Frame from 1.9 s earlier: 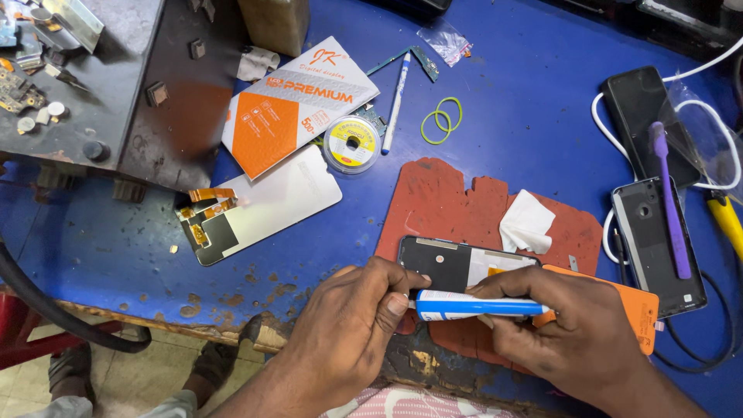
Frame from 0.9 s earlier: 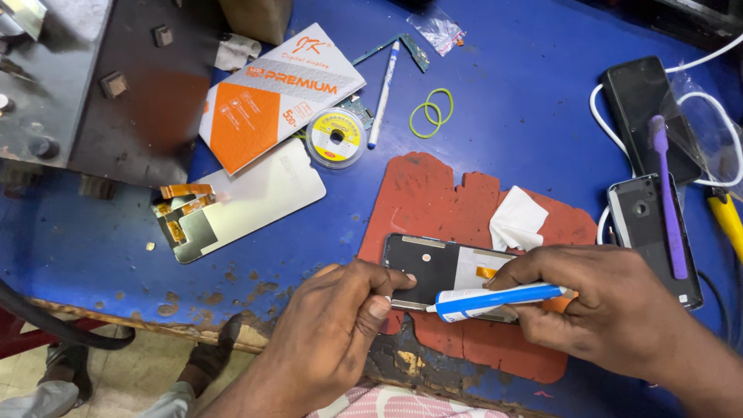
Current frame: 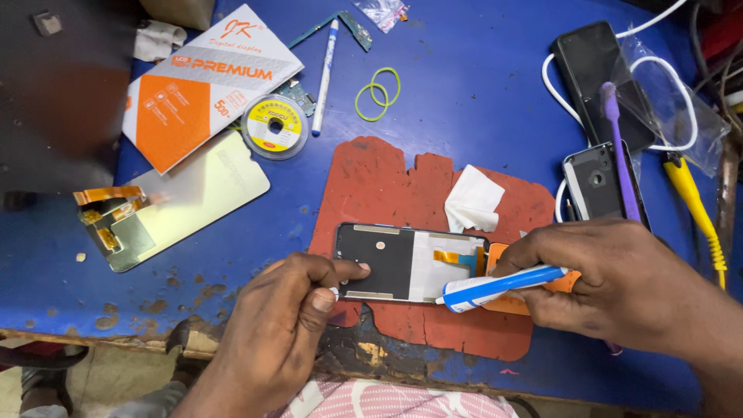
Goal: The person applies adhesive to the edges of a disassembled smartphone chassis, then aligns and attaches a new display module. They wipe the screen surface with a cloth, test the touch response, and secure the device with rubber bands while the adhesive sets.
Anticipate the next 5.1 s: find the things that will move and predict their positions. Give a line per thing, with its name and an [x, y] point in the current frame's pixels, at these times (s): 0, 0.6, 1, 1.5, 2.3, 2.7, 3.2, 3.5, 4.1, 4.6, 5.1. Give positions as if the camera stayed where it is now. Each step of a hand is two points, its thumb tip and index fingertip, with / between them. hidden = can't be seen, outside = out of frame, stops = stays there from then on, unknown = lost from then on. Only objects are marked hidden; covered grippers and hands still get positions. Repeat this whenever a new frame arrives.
blue and white glue tube: [502, 287] [519, 294] [521, 299] [514, 295] [682, 294] [681, 307] [697, 339] [566, 300] [542, 302] [544, 298] [545, 293]
new display with orange backing: [522, 284] [522, 284] [522, 284] [522, 284] [522, 284] [555, 284] [414, 233] [381, 216] [355, 209] [351, 215] [353, 218]
small white glue cap: [333, 294] [327, 295] [328, 295] [328, 293] [396, 215] [432, 174] stops
left hand: [332, 284]/[340, 277] [320, 283]/[320, 285] [322, 283]/[317, 287] [322, 285]/[322, 282] [408, 179]/[415, 173] [508, 318]/[546, 266] [475, 298]/[482, 167] [409, 315]/[407, 166] [393, 308]/[386, 164] stops
right hand: [522, 307]/[505, 273] [539, 317]/[519, 276] [552, 323]/[525, 284] [535, 325]/[508, 284] [689, 323]/[696, 305] [681, 330]/[696, 321] [741, 364]/outside [564, 301]/[644, 280] [540, 304]/[604, 270] [544, 298]/[606, 264] [545, 294]/[610, 263]

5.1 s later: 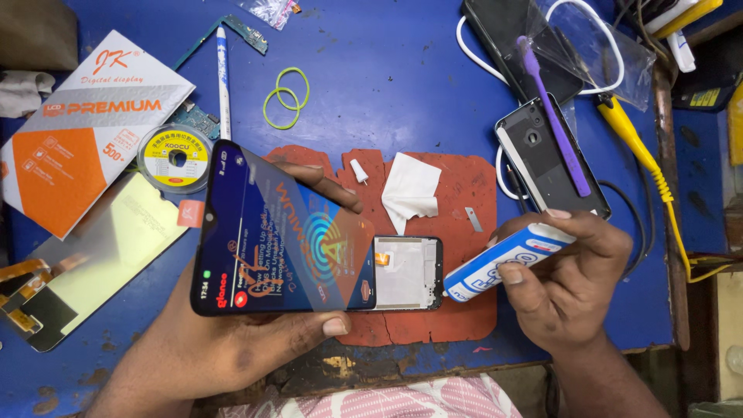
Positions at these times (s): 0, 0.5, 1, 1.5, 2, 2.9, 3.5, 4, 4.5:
blue and white glue tube: [507, 260] [508, 255] [510, 249] [513, 243] [515, 239] [520, 231] [520, 225] [523, 220] [524, 217]
new display with orange backing: [283, 237] [281, 240] [280, 246] [280, 252] [281, 257] [283, 261] [280, 266] stops
left hand: [346, 325]/[310, 176] [345, 327]/[306, 170] [347, 333]/[305, 175] [347, 338]/[311, 188] [349, 341]/[316, 197] [349, 354]/[334, 249] [349, 344]/[321, 210] [353, 344]/[322, 207] [351, 352]/[332, 227]
right hand: [508, 261]/[561, 218] [508, 257]/[560, 212] [512, 253]/[563, 211] [512, 250]/[568, 212] [516, 247]/[572, 207] [519, 238]/[579, 200] [524, 230]/[581, 196] [525, 227]/[586, 192] [530, 221]/[592, 181]

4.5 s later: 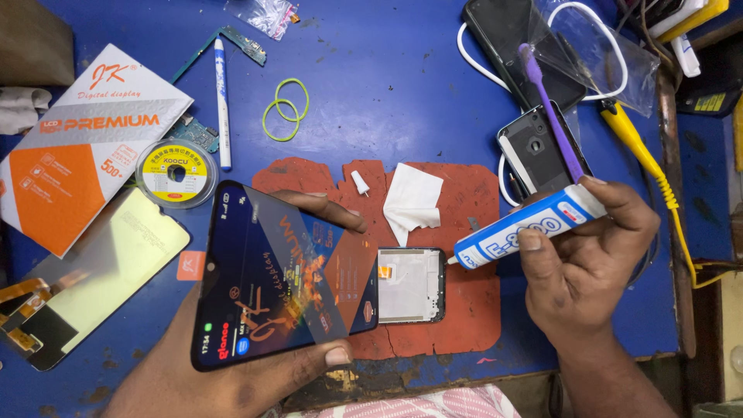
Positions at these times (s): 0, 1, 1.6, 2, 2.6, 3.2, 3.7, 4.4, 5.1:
blue and white glue tube: [527, 226] [527, 220] [528, 219] [526, 217] [456, 131] [432, 146] stops
new display with orange backing: [283, 278] [288, 275] [288, 277] [288, 279] [290, 285] [287, 322] [314, 322] [366, 322] [557, 268]
left hand: [354, 366]/[333, 240] [349, 371]/[341, 291] [348, 356]/[325, 225] [348, 368]/[338, 278] [337, 355]/[315, 237] [200, 337]/[234, 295] [286, 356]/[288, 335] [400, 366]/[386, 250] [404, 259]/[417, 232]
right hand: [533, 228]/[596, 188] [533, 221]/[597, 186] [532, 219]/[595, 186] [531, 219]/[593, 186] [479, 126]/[494, 87] [522, 311]/[525, 300] [511, 345]/[512, 334] [441, 346]/[459, 290] [487, 321]/[525, 201]

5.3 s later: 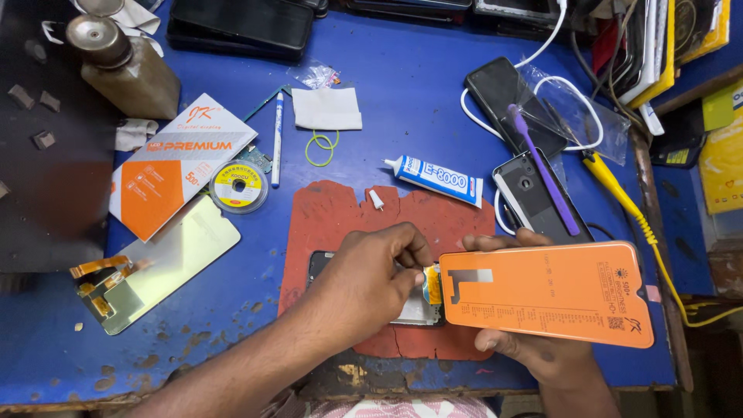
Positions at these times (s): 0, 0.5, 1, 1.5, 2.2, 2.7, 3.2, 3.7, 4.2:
new display with orange backing: [544, 293] [535, 295] [537, 294] [539, 291] [539, 289] [468, 222] [404, 190] [415, 187] [419, 190]
small metal blade: hidden hidden hidden hidden hidden hidden [473, 248] [485, 261] [426, 288]
left hand: [415, 277]/[420, 264] [409, 280]/[415, 267] [413, 281]/[415, 270] [412, 282]/[413, 270] [414, 281]/[417, 269] [414, 276]/[421, 257] [399, 266]/[401, 248] [406, 264]/[404, 241] [405, 267]/[404, 240]
right hand: [482, 337]/[517, 235] [477, 340]/[512, 237] [480, 343]/[511, 236] [480, 346]/[513, 234] [479, 341]/[515, 234] [471, 270]/[474, 211] [475, 261]/[475, 244] [497, 276]/[480, 248] [442, 297]/[443, 286]

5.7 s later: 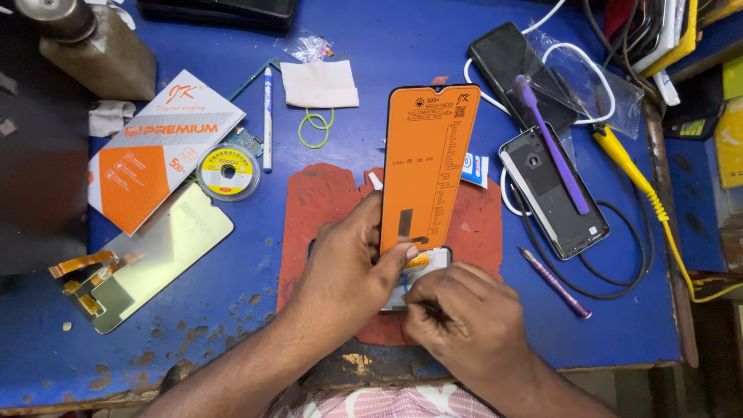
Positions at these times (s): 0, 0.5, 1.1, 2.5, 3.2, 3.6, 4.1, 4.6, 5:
new display with orange backing: [427, 168] [435, 162] [484, 190] [463, 286] [393, 296] [373, 292] [374, 288] stops
left hand: [411, 247]/[404, 223] [415, 239]/[412, 211] [422, 244]/[422, 228] [424, 276]/[441, 217] [374, 372]/[370, 239] [337, 354]/[331, 232] [324, 339]/[322, 238] stops
right hand: [414, 301]/[425, 298] [490, 298]/[492, 293] [556, 232]/[573, 228] [440, 335]/[459, 250] [410, 337]/[437, 258] [421, 330]/[445, 257] [426, 330]/[452, 263] stops

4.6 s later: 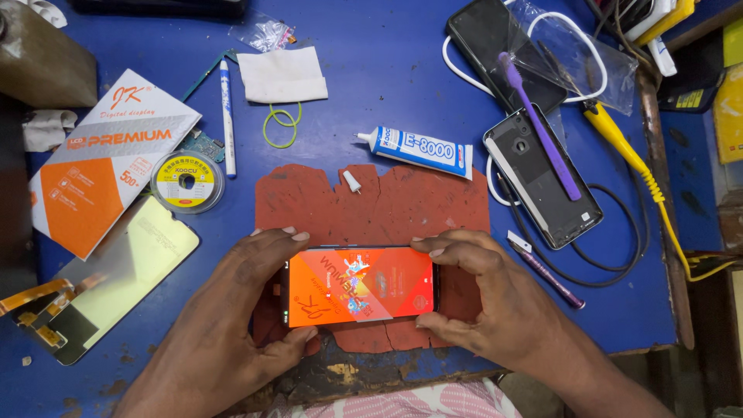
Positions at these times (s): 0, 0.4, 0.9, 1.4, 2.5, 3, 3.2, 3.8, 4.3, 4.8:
phone chassis: [362, 283] [362, 283] [362, 283] [362, 283] [362, 283] [362, 283] [370, 288] [377, 298] [329, 276] [211, 311]
new display with orange backing: [360, 286] [361, 286] [370, 282] [384, 278] [394, 276] [383, 274] [386, 278] [392, 295] [350, 263] [272, 279]
left hand: [314, 344]/[302, 240] [314, 341]/[307, 239] [321, 334]/[321, 241] [273, 294]/[281, 243] [336, 351]/[337, 286] [338, 324]/[334, 280] [339, 285]/[306, 240] [347, 305]/[324, 290] [331, 273]/[323, 245] [255, 283]/[246, 255]
right hand: [422, 323]/[439, 257] [423, 326]/[440, 260] [433, 325]/[415, 280] [446, 317]/[427, 279] [460, 302]/[433, 277] [424, 289]/[410, 209] [429, 292]/[413, 237] [436, 301]/[429, 273] [401, 272]/[398, 253] [149, 130]/[137, 112]

